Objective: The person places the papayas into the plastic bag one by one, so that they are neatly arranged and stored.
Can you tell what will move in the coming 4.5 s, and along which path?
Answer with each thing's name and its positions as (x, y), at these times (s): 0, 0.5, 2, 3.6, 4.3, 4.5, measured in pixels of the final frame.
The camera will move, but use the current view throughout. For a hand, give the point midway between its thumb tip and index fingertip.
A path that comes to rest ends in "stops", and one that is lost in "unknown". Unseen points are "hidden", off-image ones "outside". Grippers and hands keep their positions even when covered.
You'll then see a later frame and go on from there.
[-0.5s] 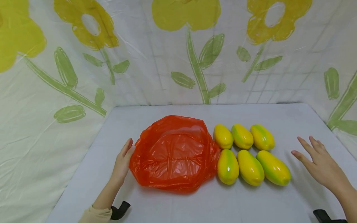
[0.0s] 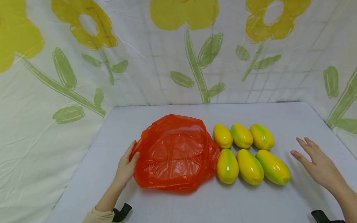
yellow-green papaya: (273, 167) (273, 167) (272, 167) (270, 157) (256, 153) (250, 152)
right hand: (293, 144) (292, 148) (270, 155) (269, 146) (256, 142) (250, 141)

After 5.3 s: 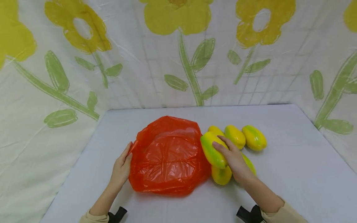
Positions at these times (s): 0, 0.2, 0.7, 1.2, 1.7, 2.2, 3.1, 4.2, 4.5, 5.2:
yellow-green papaya: (214, 150) (206, 150) (178, 156) (166, 149) (162, 143) (157, 145) stops
right hand: (214, 139) (206, 139) (176, 145) (164, 139) (163, 134) (156, 136) (155, 139) stops

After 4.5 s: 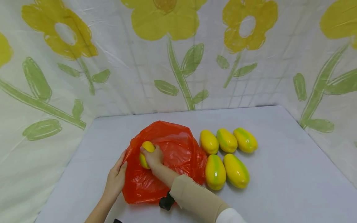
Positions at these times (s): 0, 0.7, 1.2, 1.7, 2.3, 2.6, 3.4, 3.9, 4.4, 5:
right hand: (145, 146) (146, 145) (148, 144) (152, 143) (160, 147) (168, 152) (195, 155) (236, 149) (248, 151) (244, 154)

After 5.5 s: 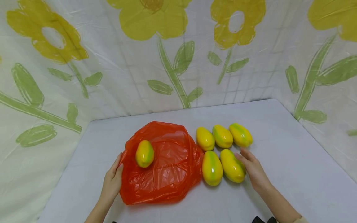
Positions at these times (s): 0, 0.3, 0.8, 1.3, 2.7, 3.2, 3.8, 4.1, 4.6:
right hand: (236, 151) (234, 151) (231, 152) (230, 154) (231, 153) (231, 152) (231, 152) (228, 152) (223, 151)

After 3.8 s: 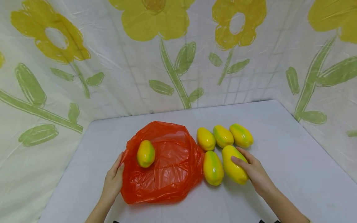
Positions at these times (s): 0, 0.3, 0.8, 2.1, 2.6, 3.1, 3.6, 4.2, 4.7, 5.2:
yellow-green papaya: (235, 165) (233, 165) (228, 164) (214, 162) (207, 159) (195, 159) (185, 157) (170, 152) (164, 149) (162, 148)
right hand: (231, 152) (229, 152) (224, 151) (210, 149) (202, 148) (191, 147) (181, 144) (165, 140) (160, 138) (159, 138)

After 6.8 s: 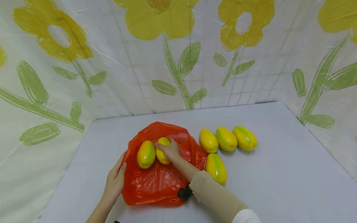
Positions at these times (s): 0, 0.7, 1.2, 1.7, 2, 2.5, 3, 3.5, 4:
right hand: (161, 140) (165, 138) (169, 136) (173, 138) (176, 141) (183, 149) (191, 158) (200, 167) (218, 164)

